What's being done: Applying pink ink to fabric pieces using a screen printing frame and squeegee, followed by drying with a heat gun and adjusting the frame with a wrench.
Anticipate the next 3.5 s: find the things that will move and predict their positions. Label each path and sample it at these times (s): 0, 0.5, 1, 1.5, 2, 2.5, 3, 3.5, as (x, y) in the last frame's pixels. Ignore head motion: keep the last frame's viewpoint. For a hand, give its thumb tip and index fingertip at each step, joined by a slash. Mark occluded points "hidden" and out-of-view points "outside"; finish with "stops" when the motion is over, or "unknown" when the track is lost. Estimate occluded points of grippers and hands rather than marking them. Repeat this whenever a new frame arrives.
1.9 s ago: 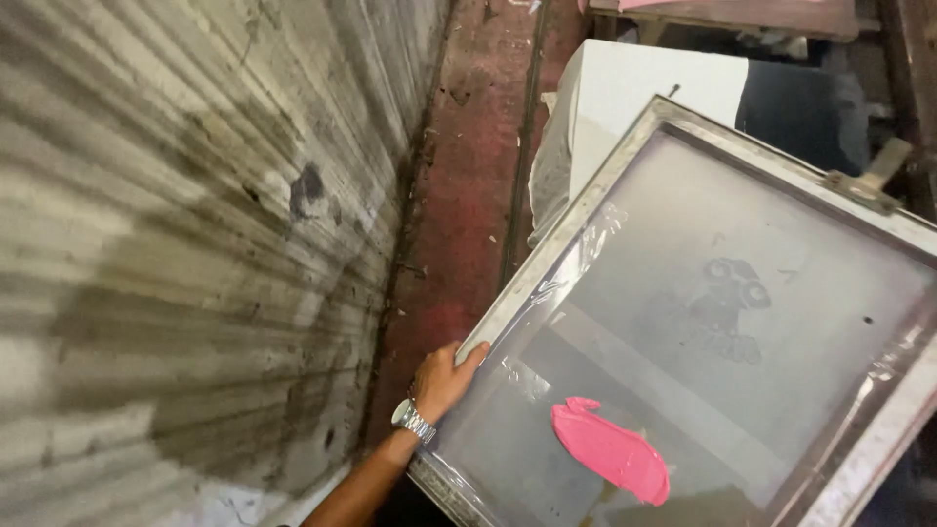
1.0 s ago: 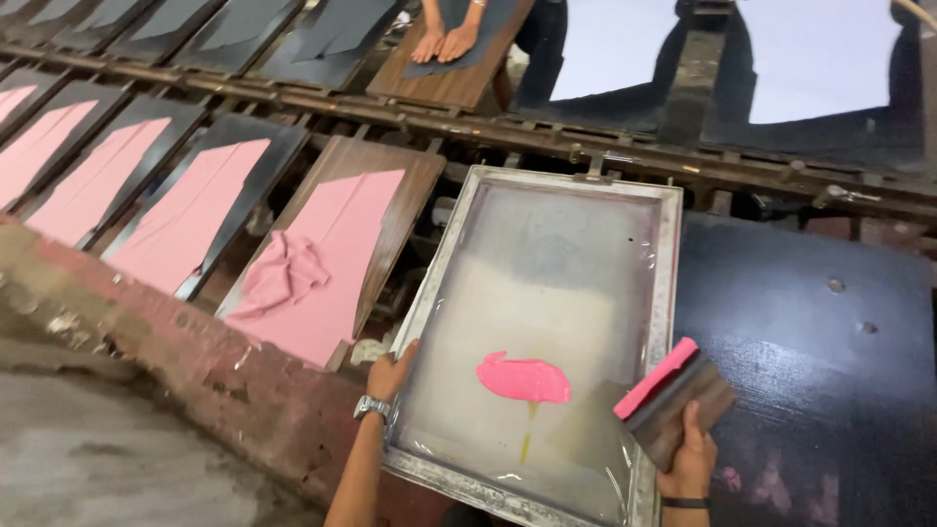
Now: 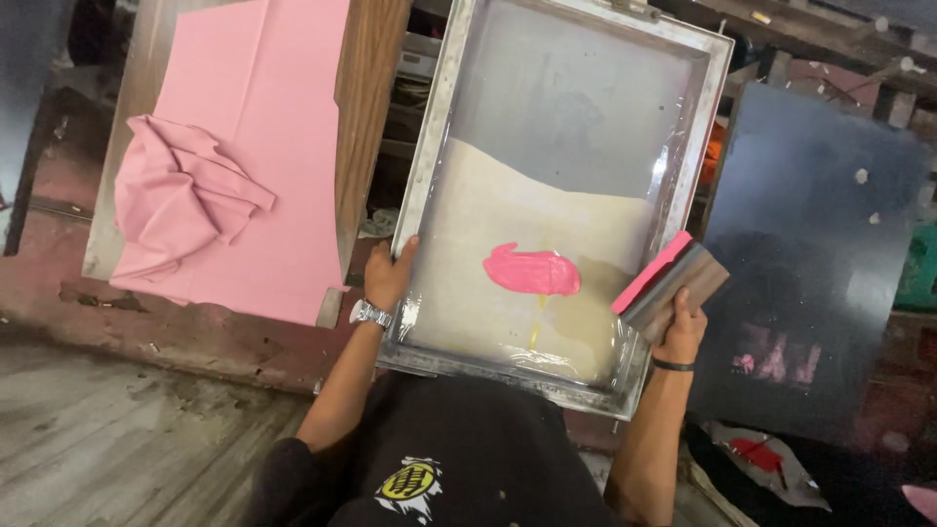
wooden squeegee: (672, 287) (542, 295) (542, 286) (521, 350) (533, 316) (527, 337) (529, 329) (524, 341)
left hand: (419, 239)/(393, 251) (535, 314)/(538, 266) (529, 297)/(521, 274) (502, 345)/(498, 336) (522, 319)/(509, 302) (512, 346)/(504, 323) (520, 331)/(508, 312) (519, 355)/(507, 322)
right hand: (684, 283)/(672, 283) (551, 307)/(562, 294) (551, 303)/(562, 285) (531, 359)/(543, 348) (535, 332)/(556, 320) (528, 352)/(547, 337) (534, 346)/(551, 328) (532, 363)/(542, 345)

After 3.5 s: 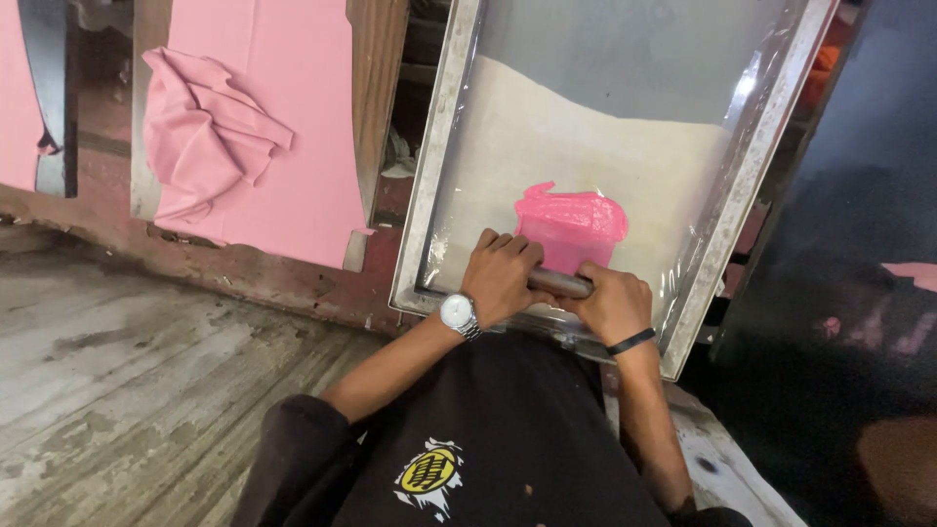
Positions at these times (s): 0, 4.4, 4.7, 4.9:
metal screen printing frame: (600, 124) (399, 49) outside outside
wooden squeegee: (558, 283) hidden hidden (150, 92)
left hand: (550, 298)/(538, 262) (213, 182)/(230, 178) outside outside

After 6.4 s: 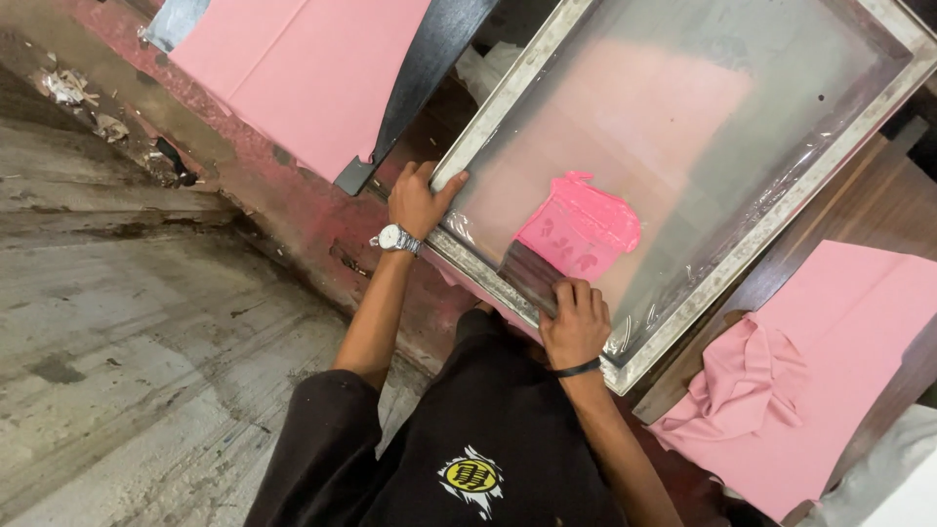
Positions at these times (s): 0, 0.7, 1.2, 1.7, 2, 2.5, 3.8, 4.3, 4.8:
wooden squeegee: (542, 280) (550, 279) (523, 292) (513, 284) stops
left hand: (465, 178)/(441, 172) (464, 178)/(439, 168) (462, 172)/(432, 170) (506, 229)/(494, 242) outside outside/(914, 524) outside/(913, 513) outside/(921, 519) outside/(914, 516)
right hand: (547, 303)/(557, 289) (560, 301)/(566, 286) (509, 327)/(535, 304) (697, 449)/(695, 445) (694, 506)/(690, 510) outside outside outside outside

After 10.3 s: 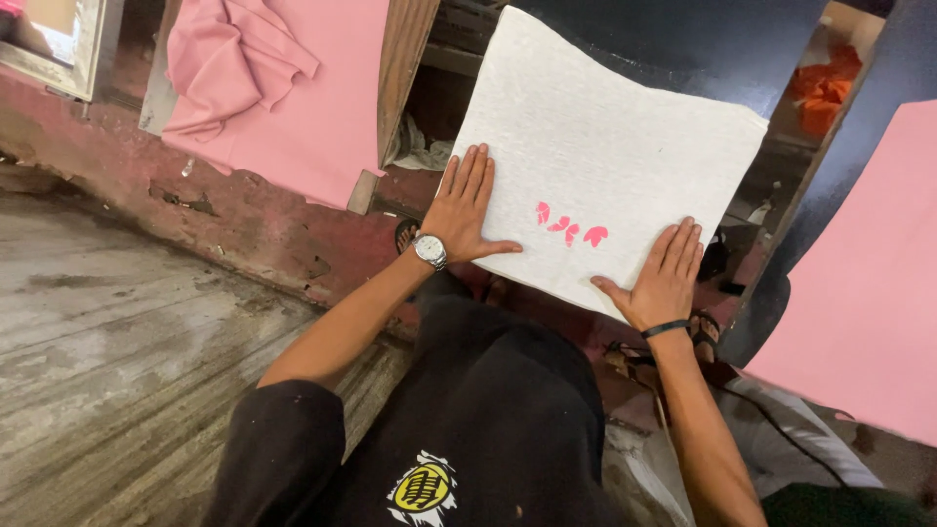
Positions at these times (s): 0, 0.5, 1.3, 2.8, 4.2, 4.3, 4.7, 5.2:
white fabric piece: (600, 171) (600, 171) (600, 171) (606, 194) (647, 486) (613, 494) (508, 428) (406, 429)
left hand: (522, 255)/(493, 161) (521, 256)/(492, 162) (518, 258)/(490, 164) (503, 84)/(500, 99) (453, 339)/(455, 324) (428, 338)/(429, 325) (449, 367)/(461, 346) (441, 447)/(427, 409)
right hand: (591, 282)/(671, 226) (590, 281)/(670, 226) (590, 283)/(668, 226) (807, 143)/(796, 149) unknown

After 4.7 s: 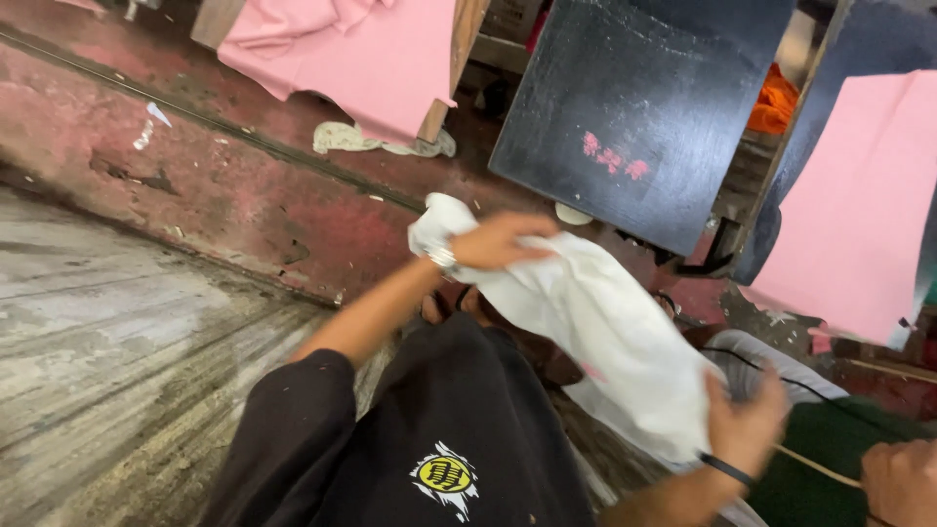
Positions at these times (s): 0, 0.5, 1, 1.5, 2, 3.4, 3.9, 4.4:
white fabric piece: (593, 322) (524, 308) (582, 292) (648, 281) (644, 262) (633, 105) (631, 110) (630, 125)
left hand: (554, 255)/(560, 239) (562, 319)/(536, 294) (542, 281)/(532, 275) (552, 229)/(537, 214) (475, 144)/(476, 167) outside (542, 42)/(501, 89) (492, 162)/(478, 157)
right hand: (711, 373)/(767, 367) (583, 348)/(605, 307) (668, 311)/(674, 303) (785, 334)/(789, 336) (818, 322)/(826, 335) (774, 59)/(775, 67) (726, 176)/(705, 177) (709, 273)/(714, 270)

